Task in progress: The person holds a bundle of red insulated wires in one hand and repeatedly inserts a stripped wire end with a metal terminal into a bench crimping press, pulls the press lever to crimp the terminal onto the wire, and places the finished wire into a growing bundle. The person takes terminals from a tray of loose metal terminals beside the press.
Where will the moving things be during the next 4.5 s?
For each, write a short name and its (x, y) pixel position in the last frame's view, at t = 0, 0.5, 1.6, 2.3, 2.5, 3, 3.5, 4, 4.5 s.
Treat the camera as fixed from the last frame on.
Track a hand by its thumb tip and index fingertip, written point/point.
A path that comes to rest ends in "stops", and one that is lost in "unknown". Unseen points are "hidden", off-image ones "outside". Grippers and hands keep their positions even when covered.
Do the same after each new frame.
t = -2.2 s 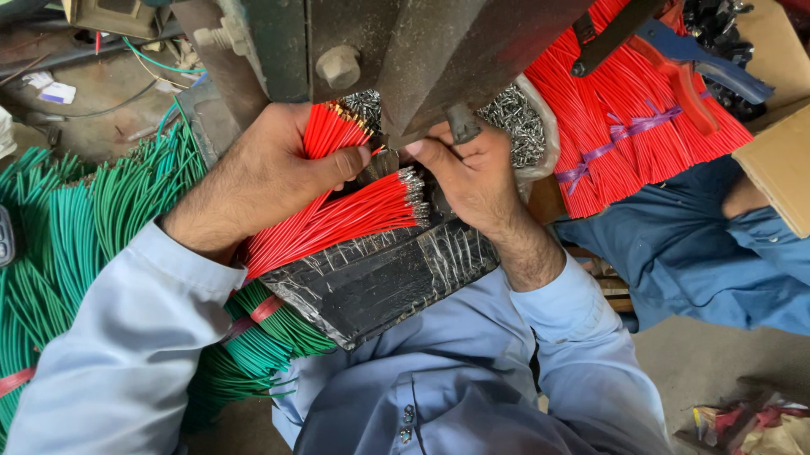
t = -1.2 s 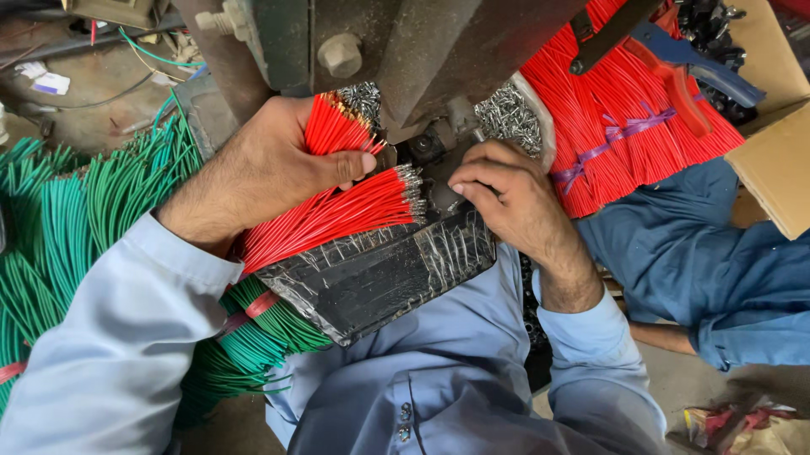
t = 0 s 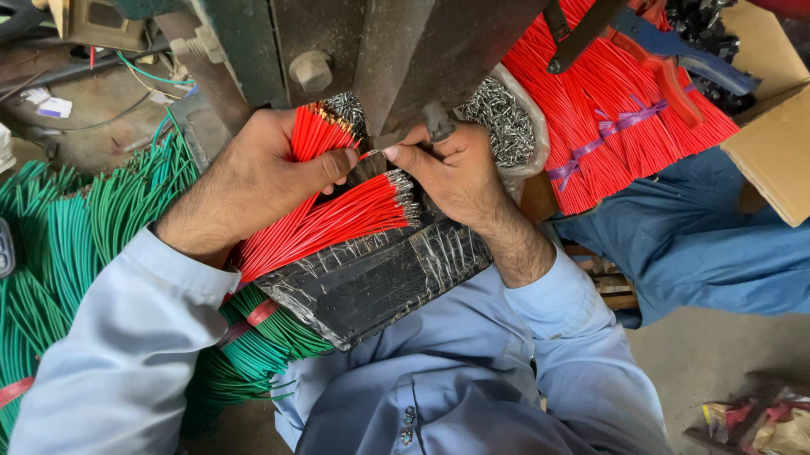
pinch of small metal terminals: hidden hidden hidden hidden hidden hidden (505, 142) (448, 212) (438, 206)
left hand: (352, 158)/(349, 163) (365, 167)/(361, 167) (354, 162)/(358, 165) (350, 161)/(350, 165) (362, 173)/(361, 166) (361, 170)/(357, 171) (356, 173)/(358, 168) (356, 169)/(360, 165) (363, 170)/(364, 165)
right hand: (393, 153)/(396, 153) (464, 224)/(452, 204) (408, 149)/(405, 150) (393, 155)/(397, 157) (415, 175)/(407, 166) (498, 148)/(492, 131) (507, 136)/(500, 124) (458, 213)/(437, 200) (452, 158)/(446, 150)

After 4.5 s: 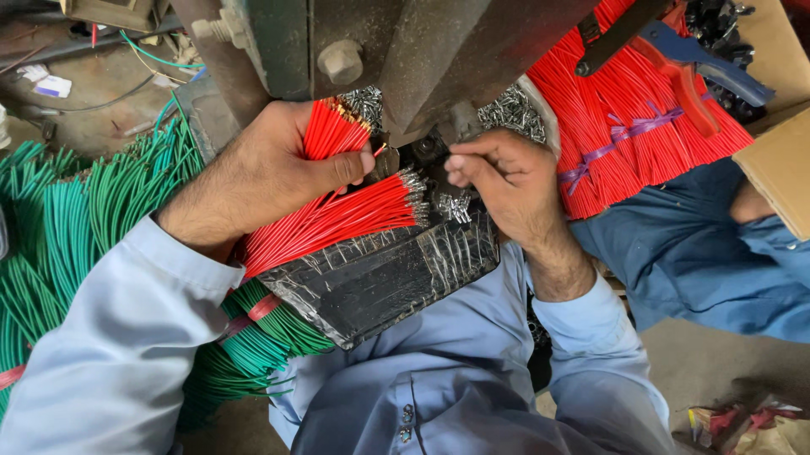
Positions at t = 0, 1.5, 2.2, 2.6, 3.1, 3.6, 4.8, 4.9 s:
right hand: (460, 156)/(454, 147) (456, 207)/(459, 195) (419, 148)/(417, 145) (414, 145)/(410, 144) (402, 148)/(407, 153) (412, 162)/(406, 151) (415, 150)/(418, 145) (413, 144)/(413, 142)

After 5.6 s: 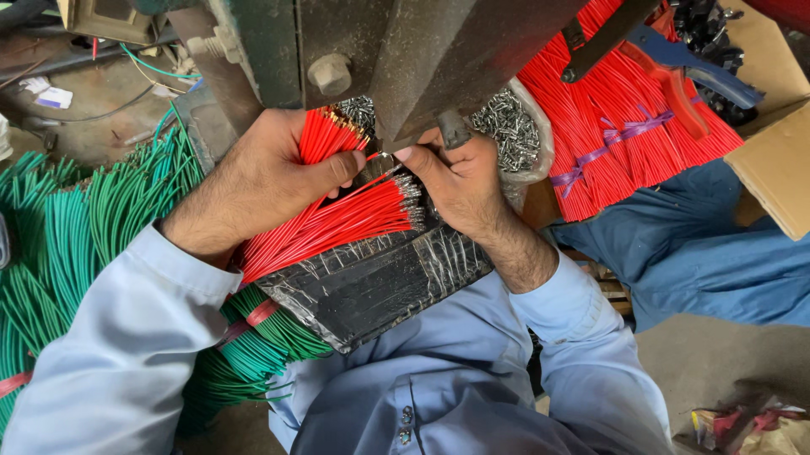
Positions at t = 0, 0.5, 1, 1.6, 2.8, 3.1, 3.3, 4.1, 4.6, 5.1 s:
bundle of red wires with stripped ends: (327, 136) (325, 138) (324, 140) (341, 152) (333, 144) (334, 143) (336, 143) (329, 142) stops
left hand: (355, 164)/(350, 172) (356, 160)/(355, 169) (366, 173)/(358, 167) (374, 194)/(362, 161) (368, 173)/(366, 163) (372, 173)/(366, 167) (371, 172)/(369, 162) (362, 169)/(361, 165) (357, 162)/(355, 161) (361, 164)/(357, 168)
right hand: (403, 151)/(403, 151) (397, 152)/(404, 162) (407, 171)/(403, 162) (442, 203)/(442, 186) (467, 205)/(468, 194) (469, 189)/(460, 180) (474, 192)/(463, 182) (437, 144)/(435, 143) (400, 155)/(406, 160) (406, 167)/(401, 160)

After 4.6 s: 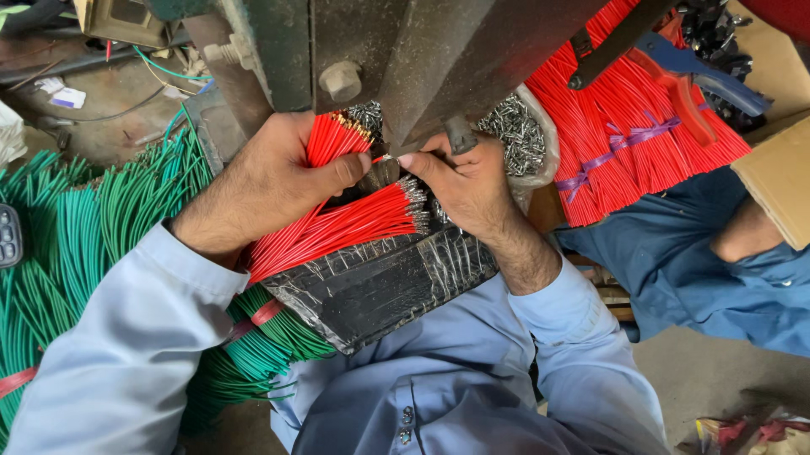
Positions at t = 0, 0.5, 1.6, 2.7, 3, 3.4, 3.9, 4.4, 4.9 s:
bundle of red wires with stripped ends: (333, 143) (331, 140) (332, 141) (336, 143) (335, 142) (331, 142) (347, 156) (337, 143) (333, 141)
left hand: (362, 164)/(360, 163) (367, 166)/(363, 170) (363, 166)/(357, 171) (371, 172)/(369, 170) (365, 167)/(363, 168) (364, 167)/(358, 173) (380, 197)/(375, 186) (373, 176)/(367, 173) (365, 167)/(359, 172)
right hand: (405, 158)/(412, 163) (411, 169)/(406, 163) (406, 159)/(408, 161) (436, 163)/(427, 157) (409, 156)/(409, 156) (408, 159)/(411, 163) (455, 209)/(448, 191) (455, 154)/(443, 149) (408, 157)/(415, 162)

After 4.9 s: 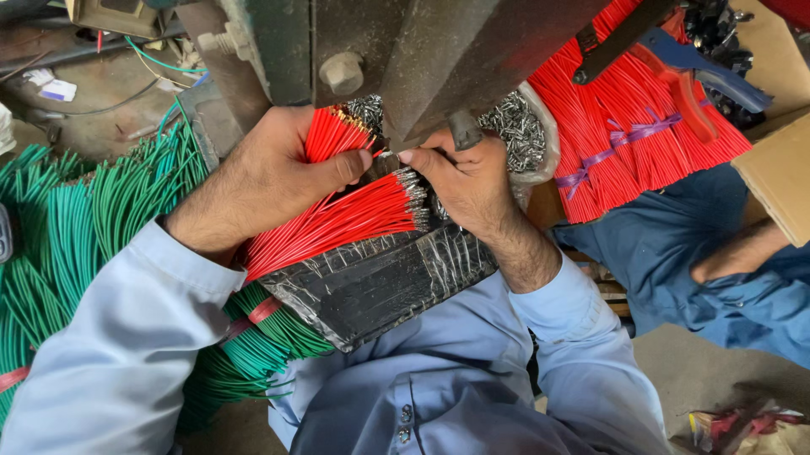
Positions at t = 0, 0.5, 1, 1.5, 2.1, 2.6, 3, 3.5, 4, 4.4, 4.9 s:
right hand: (406, 153)/(413, 158) (402, 152)/(411, 155) (402, 152)/(402, 146) (405, 148)/(406, 142) (401, 154)/(408, 162) (411, 166)/(405, 158) (437, 206)/(441, 192) (444, 189)/(447, 181) (446, 178)/(451, 171) (426, 155)/(418, 151) (405, 156)/(413, 160)

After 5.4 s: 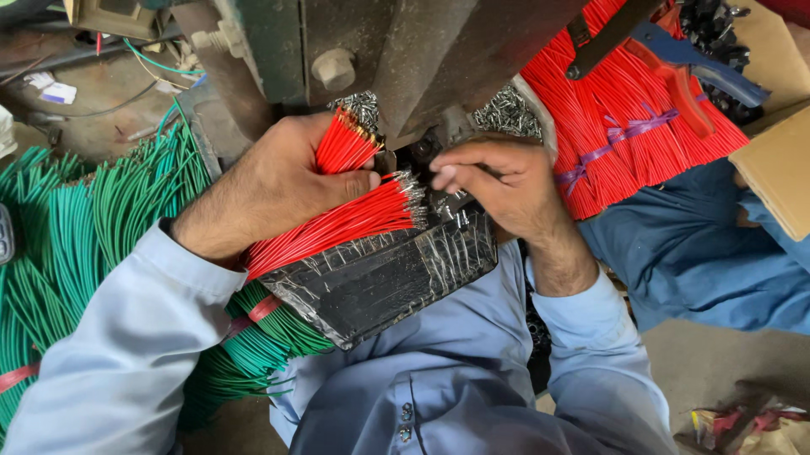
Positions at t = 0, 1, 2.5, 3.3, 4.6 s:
bundle of red wires with stripped ends: (342, 144) (431, 23) (323, 141) (329, 137) (319, 132)
left hand: (371, 181)/(362, 169) (448, 62)/(443, 54) (353, 163)/(350, 171) (363, 167)/(361, 162) (352, 156)/(352, 157)
right hand: (448, 171)/(439, 162) (506, 31)/(497, 24) (401, 157)/(403, 156) (439, 204)/(438, 195) (392, 157)/(391, 150)

